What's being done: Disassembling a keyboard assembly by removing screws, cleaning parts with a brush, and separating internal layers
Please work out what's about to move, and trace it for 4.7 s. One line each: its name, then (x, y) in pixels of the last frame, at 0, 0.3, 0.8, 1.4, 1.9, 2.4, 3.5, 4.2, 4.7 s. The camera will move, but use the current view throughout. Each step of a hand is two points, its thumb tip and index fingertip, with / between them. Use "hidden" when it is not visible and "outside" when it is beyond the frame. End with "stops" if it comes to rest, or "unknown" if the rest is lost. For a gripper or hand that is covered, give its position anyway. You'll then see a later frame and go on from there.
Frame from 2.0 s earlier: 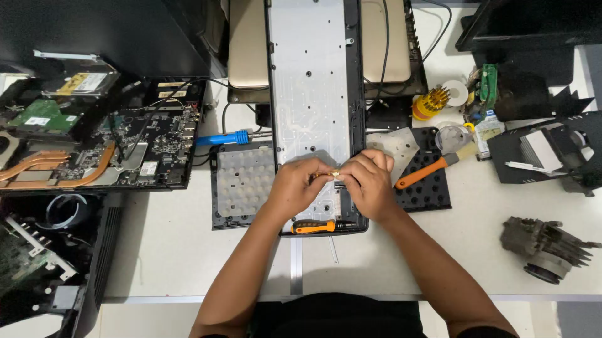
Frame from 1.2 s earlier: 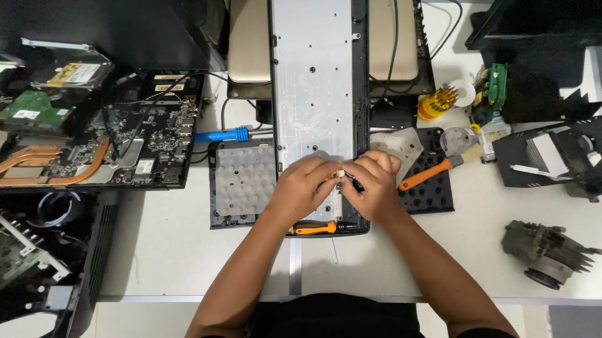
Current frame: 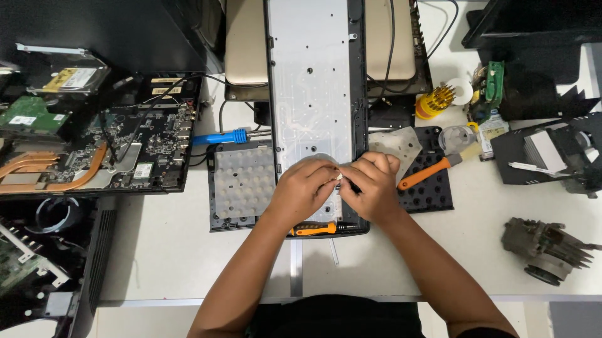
left hand: (337, 179)/(338, 176) (335, 178)/(340, 175) (337, 179)/(338, 177) (333, 176)/(337, 164) (334, 173)/(330, 180) (335, 170)/(328, 181) (331, 172)/(329, 181) (338, 178)/(334, 162) (335, 176)/(337, 164)

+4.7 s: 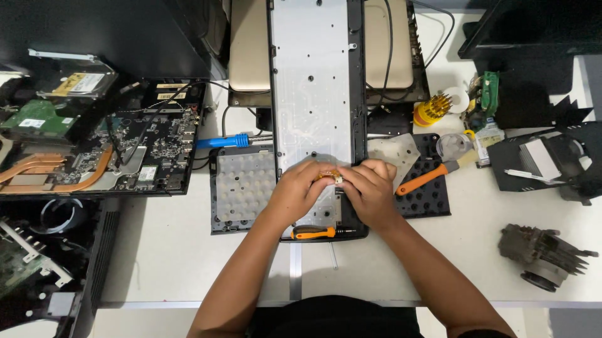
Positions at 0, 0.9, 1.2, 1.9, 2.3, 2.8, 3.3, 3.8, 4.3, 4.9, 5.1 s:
small green and brown circuit board: (329, 175) (315, 170) (312, 172) (310, 177) (304, 166) (302, 164) (303, 165) (300, 169) (299, 160) (316, 163) (313, 171)
orange-handled brush: (437, 173) (437, 173) (437, 173) (437, 173) (437, 173) (437, 173) (437, 173) (423, 179) (427, 187) (429, 189) (386, 194)
black cable with white plug: (340, 180) (347, 177) (348, 178) (347, 182) (361, 175) (340, 196) stops
left hand: (335, 180)/(336, 168) (317, 176)/(322, 159) (317, 180)/(319, 165) (315, 185)/(313, 171) (308, 176)/(297, 156) (314, 174)/(307, 153) (318, 172)/(309, 157) (312, 168)/(307, 164) (311, 167)/(305, 152) (316, 170)/(317, 157) (316, 170)/(323, 163)
right hand: (339, 182)/(339, 167) (341, 180)/(340, 166) (345, 178)/(345, 162) (345, 179)/(341, 172) (358, 172)/(357, 164) (385, 173)/(373, 176) (316, 251)/(316, 236) (420, 184)/(406, 175) (427, 194)/(416, 181) (416, 185)/(418, 189) (388, 225)/(389, 205)

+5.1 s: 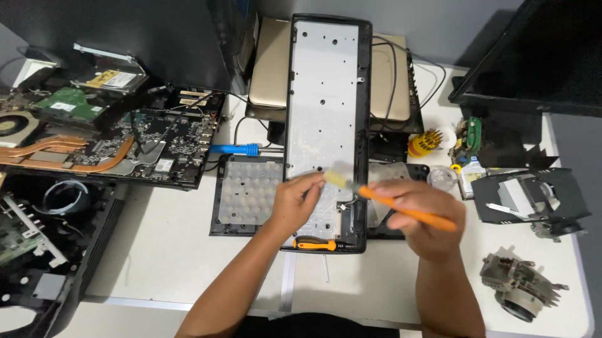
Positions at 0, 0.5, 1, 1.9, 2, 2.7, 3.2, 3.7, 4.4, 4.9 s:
small green and brown circuit board: (320, 183) (328, 184) (320, 184) (325, 185) (326, 185) (324, 176) (326, 170) (325, 173) (324, 166) (369, 179)
orange-handled brush: (390, 201) (401, 171) (376, 191) (382, 210) (390, 180) (360, 189) (345, 205) (369, 184) (387, 196) (417, 202)
left hand: (323, 183)/(330, 177) (322, 182)/(333, 180) (321, 183)/(329, 179) (322, 180)/(334, 178) (322, 180)/(332, 178) (319, 184)/(317, 159) (316, 187)/(315, 159) (321, 189)/(316, 155) (326, 186)/(312, 146) (371, 203)/(364, 154)
right hand: (393, 224)/(394, 209) (390, 184)/(387, 184) (374, 203)/(377, 201) (376, 227)/(380, 216) (375, 191)/(382, 185) (352, 208)/(353, 202) (346, 219)/(343, 220) (362, 201)/(365, 193) (368, 187)/(363, 181) (378, 178)/(381, 173)

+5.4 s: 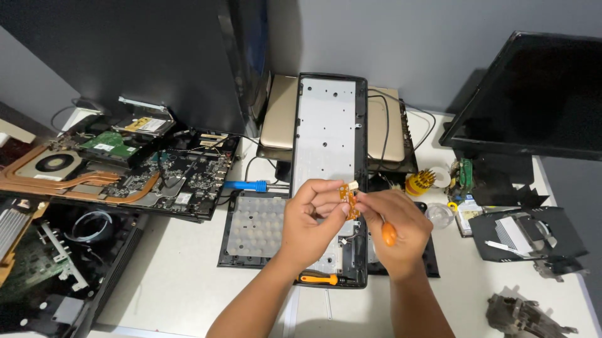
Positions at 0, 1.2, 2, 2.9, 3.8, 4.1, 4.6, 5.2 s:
small green and brown circuit board: (350, 201) (362, 202) (360, 202) (359, 205) (361, 210) (353, 197) (356, 202) (352, 190)
orange-handled brush: (387, 228) (396, 229) (394, 226) (398, 232) (418, 230) (441, 227) (420, 239) (430, 251)
left hand: (348, 207)/(343, 182) (360, 211)/(355, 191) (362, 223)/(355, 190) (366, 226)/(363, 190) (364, 223)/(369, 190) (357, 213)/(359, 179) (356, 210)/(363, 185) (349, 202)/(363, 182)
right hand: (358, 200)/(358, 197) (371, 207)/(373, 200) (370, 206)/(370, 199) (368, 203)/(369, 202) (400, 214)/(389, 209) (478, 270)/(439, 216) (450, 267)/(420, 237) (475, 273)/(423, 249)

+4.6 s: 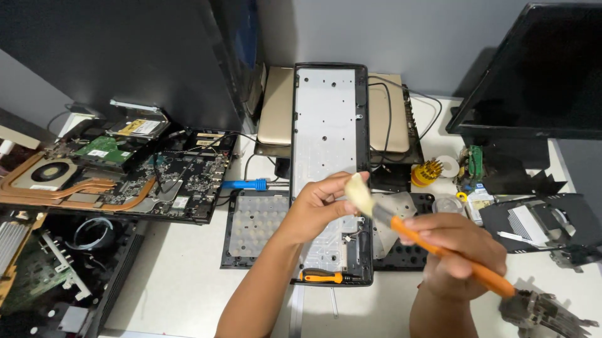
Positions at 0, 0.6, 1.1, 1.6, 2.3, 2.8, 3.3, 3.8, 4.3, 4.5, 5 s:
small green and brown circuit board: (357, 200) (353, 187) (355, 193) (360, 204) (348, 174) (342, 171) (345, 176) (355, 202) stops
orange-handled brush: (426, 240) (437, 252) (394, 216) (413, 219) (440, 205) (405, 216) (437, 206) (398, 222) stops
left hand: (358, 209)/(365, 181) (349, 201)/(364, 179) (358, 204)/(350, 178) (357, 214)/(350, 172) (344, 185)/(336, 168) (343, 182)/(332, 168) (343, 188)/(334, 172) (353, 215)/(344, 185) (355, 221)/(343, 191) (354, 216)/(344, 190) (352, 215)/(348, 186)
right hand: (459, 273)/(426, 237) (487, 278)/(430, 249) (371, 199)/(370, 205) (387, 198)/(379, 208) (459, 250)/(471, 205) (414, 255)/(414, 232) (437, 254)/(428, 226) (358, 215)/(368, 187) (362, 219)/(365, 194) (362, 218)/(365, 192) (361, 217)/(372, 190)

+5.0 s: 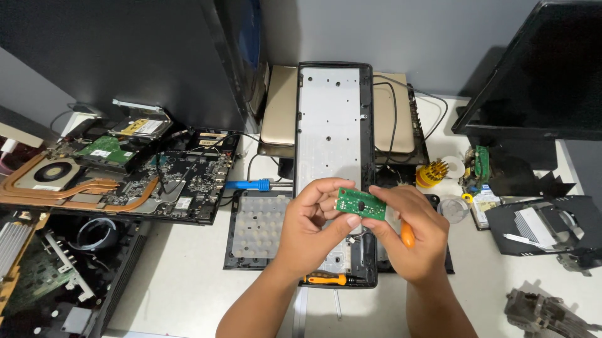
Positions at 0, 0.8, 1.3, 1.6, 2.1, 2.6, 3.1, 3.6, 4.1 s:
small green and brown circuit board: (361, 204) (359, 203) (360, 206) (361, 206) (357, 204) (357, 203) (355, 207) (350, 204) (344, 188)
orange-handled brush: (404, 228) (402, 228) (405, 227) (406, 228) (403, 231) (400, 230) (408, 227) (438, 201) (415, 211)
left hand: (357, 218)/(353, 188) (351, 212)/(351, 185) (346, 215)/(356, 191) (345, 213)/(358, 195) (341, 209)/(355, 192) (341, 208)/(352, 194) (353, 213)/(356, 193) (344, 210)/(348, 184) (338, 191)/(341, 164)
right hand: (366, 219)/(377, 192) (363, 217)/(376, 194) (369, 212)/(381, 195) (371, 211)/(382, 194) (367, 213)/(379, 195) (364, 212)/(377, 192) (365, 233)/(386, 183) (477, 248)/(455, 197) (434, 247)/(433, 225)

